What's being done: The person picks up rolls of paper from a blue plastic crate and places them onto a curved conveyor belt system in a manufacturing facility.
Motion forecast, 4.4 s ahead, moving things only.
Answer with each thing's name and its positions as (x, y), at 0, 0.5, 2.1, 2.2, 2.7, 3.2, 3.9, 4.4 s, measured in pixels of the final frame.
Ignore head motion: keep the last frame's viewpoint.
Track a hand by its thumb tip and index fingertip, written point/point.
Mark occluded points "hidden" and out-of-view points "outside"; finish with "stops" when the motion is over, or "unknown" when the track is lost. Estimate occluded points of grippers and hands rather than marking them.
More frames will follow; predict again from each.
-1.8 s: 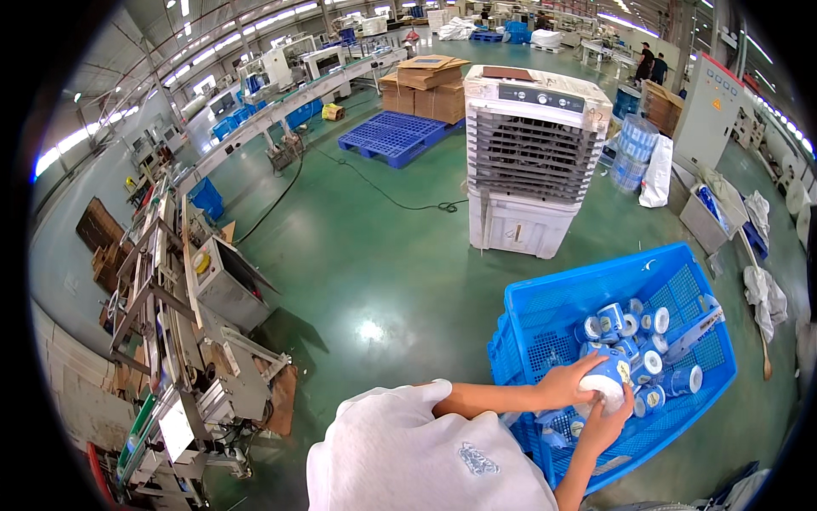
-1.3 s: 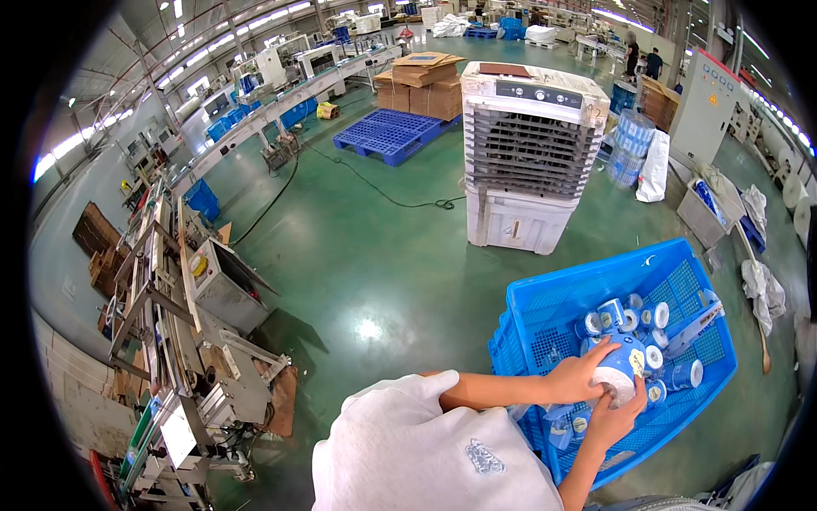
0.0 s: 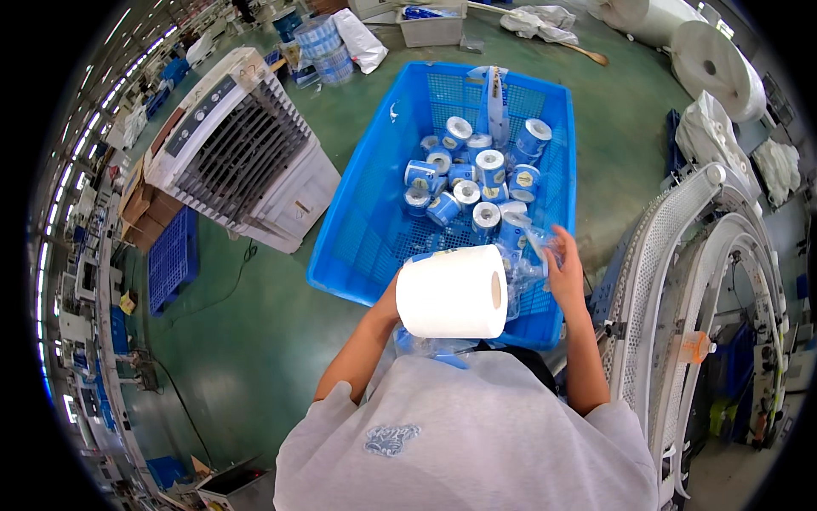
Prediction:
paper roll: (452, 293) (505, 284) hidden hidden hidden hidden hidden hidden
paper roll: (513, 217) (513, 217) (513, 217) (513, 217) (513, 217) (513, 234) (548, 249) (534, 271)
blue and clear plastic wrapper: (523, 262) (493, 263) (487, 292) (463, 285) (466, 270) (468, 259) (489, 289) (485, 304)
left hand: (438, 279)/(447, 259) (474, 284)/(481, 255) (481, 277)/(496, 268) (473, 266)/(482, 263) (508, 237)/(511, 218) (499, 239)/(498, 234) (513, 272)/(507, 230) (505, 269)/(503, 242)
right hand: (554, 248)/(558, 235) (541, 270)/(544, 241) (633, 369)/(627, 365) (629, 365)/(622, 364) (599, 386)/(606, 375) (584, 394)/(592, 385) (537, 265)/(556, 243) (539, 282)/(551, 260)

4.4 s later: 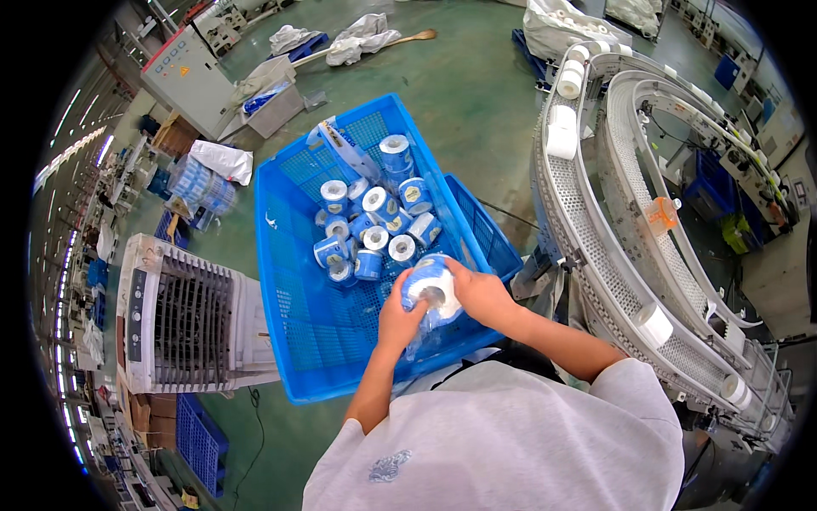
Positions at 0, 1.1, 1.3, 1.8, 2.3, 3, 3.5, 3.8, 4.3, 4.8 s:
paper roll: (433, 290) (481, 278) (523, 251) (544, 240) (636, 265) (626, 286) (606, 224) (606, 224) hidden hidden
paper roll: (444, 272) (444, 272) (444, 272) (444, 272) (444, 272) (444, 272) (444, 272) (444, 271) (433, 247) (440, 249)
blue and clear plastic wrapper: (428, 335) (436, 328) (421, 317) (447, 336) (443, 342) (400, 310) (449, 317) (451, 315) (409, 323) (418, 336)
left hand: (422, 296)/(407, 274) (419, 316)/(428, 276) (386, 299)/(400, 288) (433, 294)/(444, 293) (425, 301)/(435, 307) (394, 274)/(390, 280) (440, 292)/(433, 292) (436, 280)/(435, 285) (400, 281)/(410, 269) (443, 289)/(407, 258)
right hand: (460, 285)/(456, 259) (511, 270)/(494, 238) (549, 240)/(494, 241) (571, 243)/(518, 232) (640, 278)/(627, 261) (636, 309)/(638, 306) (630, 369)/(642, 357) (626, 369)/(631, 363) (454, 273)/(455, 236) (458, 259)/(464, 235)

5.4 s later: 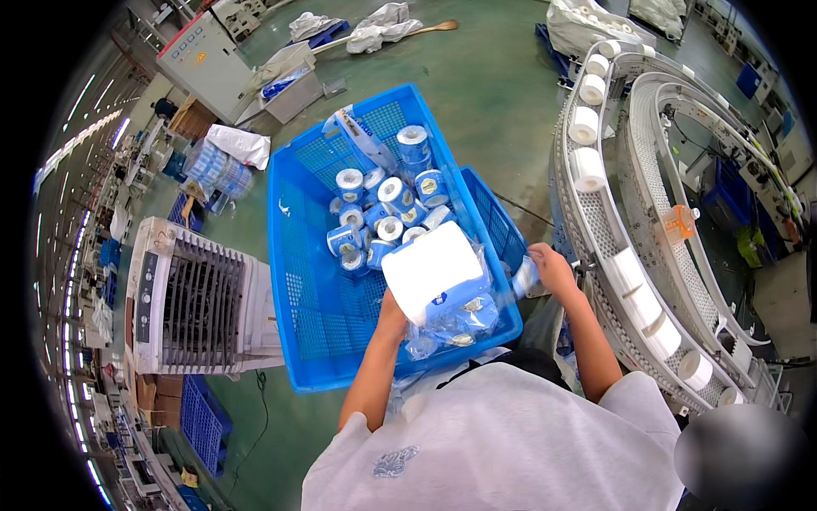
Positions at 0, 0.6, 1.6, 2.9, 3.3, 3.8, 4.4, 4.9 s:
paper roll: (435, 272) (471, 291) (477, 374) (495, 318) (512, 311) (619, 235) (660, 293) (660, 293)
blue and clear plastic wrapper: (453, 328) hidden (409, 333) (431, 340) (476, 374) (494, 357) (537, 330) (590, 352)
left hand: (419, 281)/(414, 263) (442, 299)/(425, 285) (459, 402)/(473, 321) (475, 383)/(449, 279) (503, 366)/(474, 290) (512, 372)/(519, 343) (549, 317)/(544, 303) (546, 343)/(550, 315)
right hand: (536, 252)/(532, 253) (510, 262)/(498, 247) (489, 324)/(480, 317) (496, 370)/(521, 280) (515, 357)/(532, 293) (606, 243)/(632, 218) (577, 346)/(534, 300) (586, 350)/(578, 345)

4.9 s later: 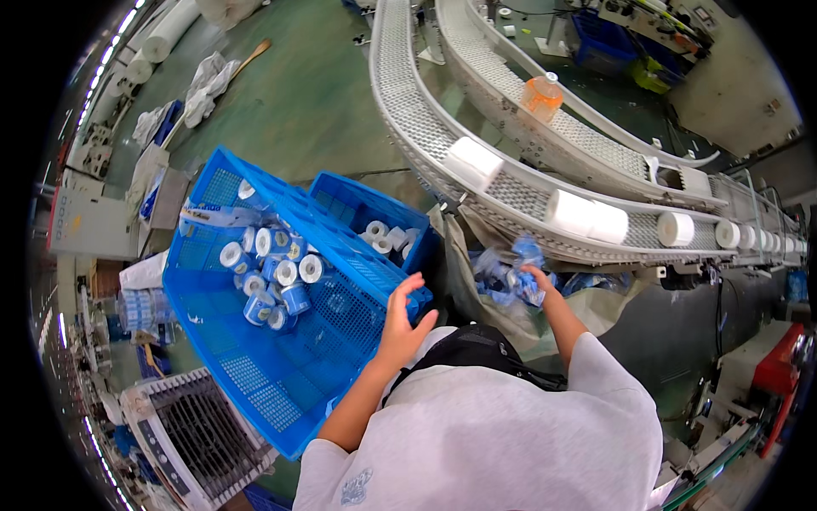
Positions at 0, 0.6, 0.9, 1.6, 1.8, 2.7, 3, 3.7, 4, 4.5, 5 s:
paper roll: (259, 308) (259, 308) (259, 308) (263, 299) (277, 283) (309, 292) (315, 295) (344, 329) (347, 349) stops
blue and clear plastic wrapper: hidden hidden hidden (265, 299) (279, 283) (308, 274) (313, 276) (345, 293) (349, 313) (354, 330) (358, 332)
left hand: (435, 315)/(422, 286) (330, 315)/(326, 306) (301, 319)/(292, 316) (270, 303)/(261, 297) (274, 301)/(266, 291) (323, 309)/(289, 284) (334, 316)/(297, 288) (341, 355)/(327, 300) (347, 374)/(335, 311) (341, 360)/(337, 312) (345, 359)/(324, 322)
right hand: (519, 272)/(511, 270) (467, 309)/(459, 296) (486, 288)/(481, 275) (504, 292)/(502, 277) (411, 274)/(405, 254) (336, 313)/(318, 273) (334, 311)/(320, 272) (364, 307)/(349, 290) (371, 324)/(360, 309) (348, 346)/(332, 327) (360, 322)/(344, 315)

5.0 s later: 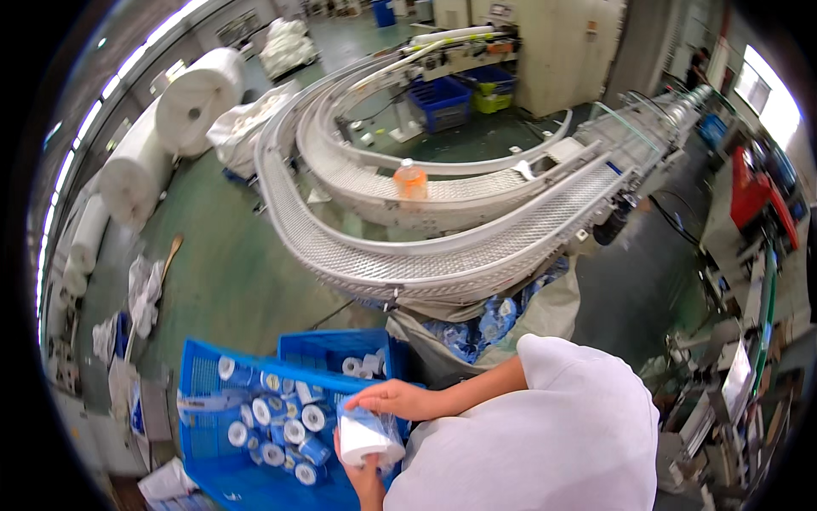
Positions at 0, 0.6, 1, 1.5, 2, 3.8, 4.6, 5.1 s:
paper roll: (368, 432) (344, 427) (353, 412) (374, 336) (404, 265) hidden hidden hidden
paper roll: (315, 450) (315, 450) (315, 450) (315, 450) (315, 450) (311, 430) (305, 448) (336, 455)
blue and clear plastic wrapper: (370, 422) (408, 396) (412, 388) (421, 421) (387, 412) (327, 467) (356, 481) (381, 492)
blue and clear plastic wrapper: hidden hidden hidden hidden hidden (308, 441) (293, 445) (338, 430)
left hand: (375, 452)/(342, 434) (336, 431)/(334, 413) (353, 428)/(338, 416) (425, 440)/(415, 415) (401, 439)/(391, 418) (307, 456)/(311, 446) (322, 454)/(284, 447) (344, 480)/(341, 463)
right hand: (364, 405)/(350, 409) (375, 340)/(368, 322) (348, 379)/(332, 365) (374, 316)/(354, 331) (406, 255)/(391, 249) (327, 393)/(310, 381) (331, 438)/(296, 428) (345, 420)/(316, 436)

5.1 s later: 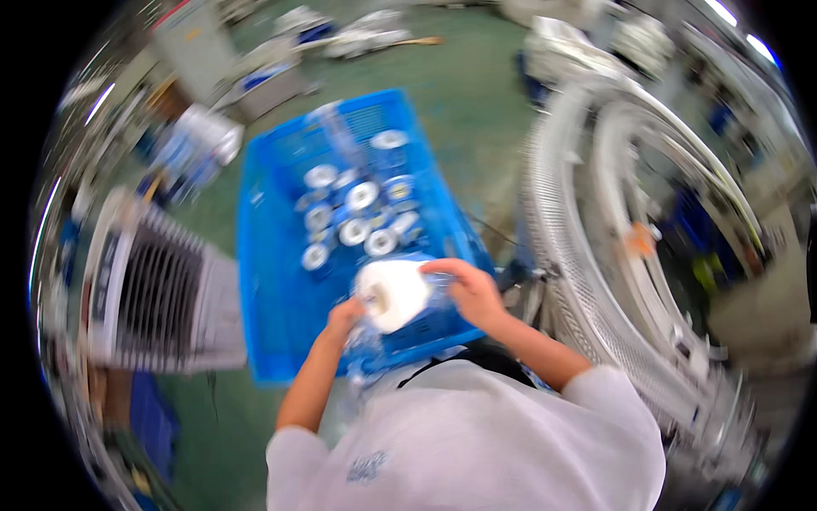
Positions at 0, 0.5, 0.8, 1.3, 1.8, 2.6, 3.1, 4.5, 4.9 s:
paper roll: (398, 293) (388, 291) (434, 279) (456, 286) (446, 284) (465, 253) hidden hidden hidden
paper roll: (380, 243) (380, 243) (380, 243) (380, 243) (380, 243) (380, 243) (380, 243) (416, 304) (425, 291)
blue and clear plastic wrapper: (364, 347) (374, 355) (401, 329) (406, 326) (418, 349) (470, 363) (366, 276) (372, 326) (391, 323)
blue and clear plastic wrapper: (428, 284) (468, 287) (504, 273) (411, 269) hidden hidden hidden hidden hidden
left hand: (362, 308)/(374, 296) (374, 285)/(377, 275) (406, 283)/(408, 274) (421, 289)/(421, 276) (424, 288)/(438, 270) (442, 377)/(442, 360) (373, 264)/(367, 262) (383, 289)/(391, 264) (396, 293)/(387, 299)
right hand: (458, 290)/(429, 269) (496, 261)/(488, 257) (514, 264)/(519, 245) (504, 274)/(486, 250) (455, 334)/(454, 288) (471, 262)/(483, 243) (487, 312)/(493, 298) (453, 289)/(433, 258) (463, 291)/(451, 261)

